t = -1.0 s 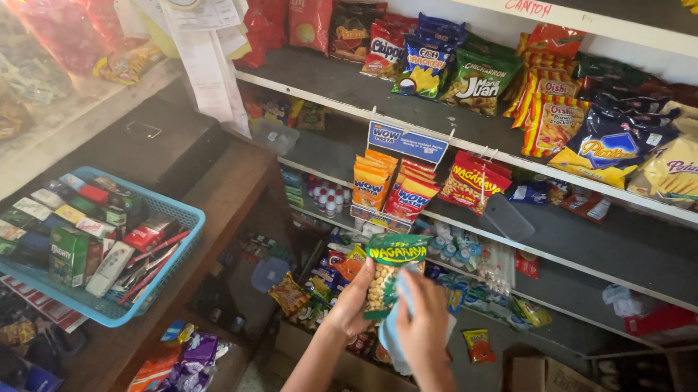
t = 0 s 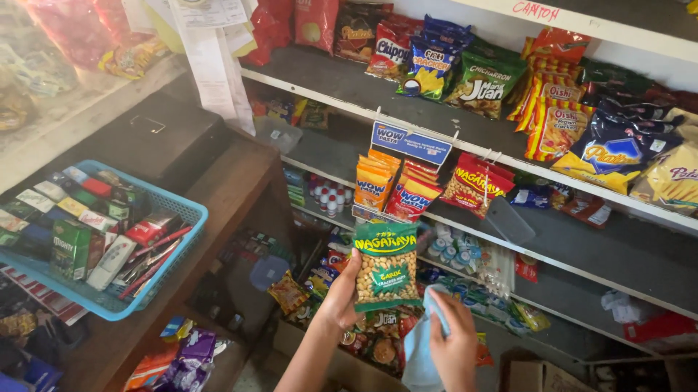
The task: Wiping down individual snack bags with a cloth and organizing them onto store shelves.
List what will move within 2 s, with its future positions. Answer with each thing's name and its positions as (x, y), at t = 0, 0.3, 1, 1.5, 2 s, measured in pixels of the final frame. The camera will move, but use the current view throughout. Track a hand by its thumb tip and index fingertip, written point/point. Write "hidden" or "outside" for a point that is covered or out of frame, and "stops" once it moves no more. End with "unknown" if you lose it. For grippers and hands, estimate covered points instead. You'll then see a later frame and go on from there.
green Nagaraya snack bag: (386, 267) (407, 276) (399, 289) (392, 269) (433, 270)
light blue cloth: (422, 346) (381, 341) (410, 339) (435, 344) (473, 319)
left hand: (354, 250)/(381, 251) (375, 260)/(403, 268) (405, 325)/(403, 273) (386, 277)/(387, 253) (426, 262)/(426, 250)
right hand: (430, 312)/(428, 289) (380, 316)/(382, 302) (420, 281)/(422, 271) (438, 299)/(439, 285) (462, 255)/(459, 252)

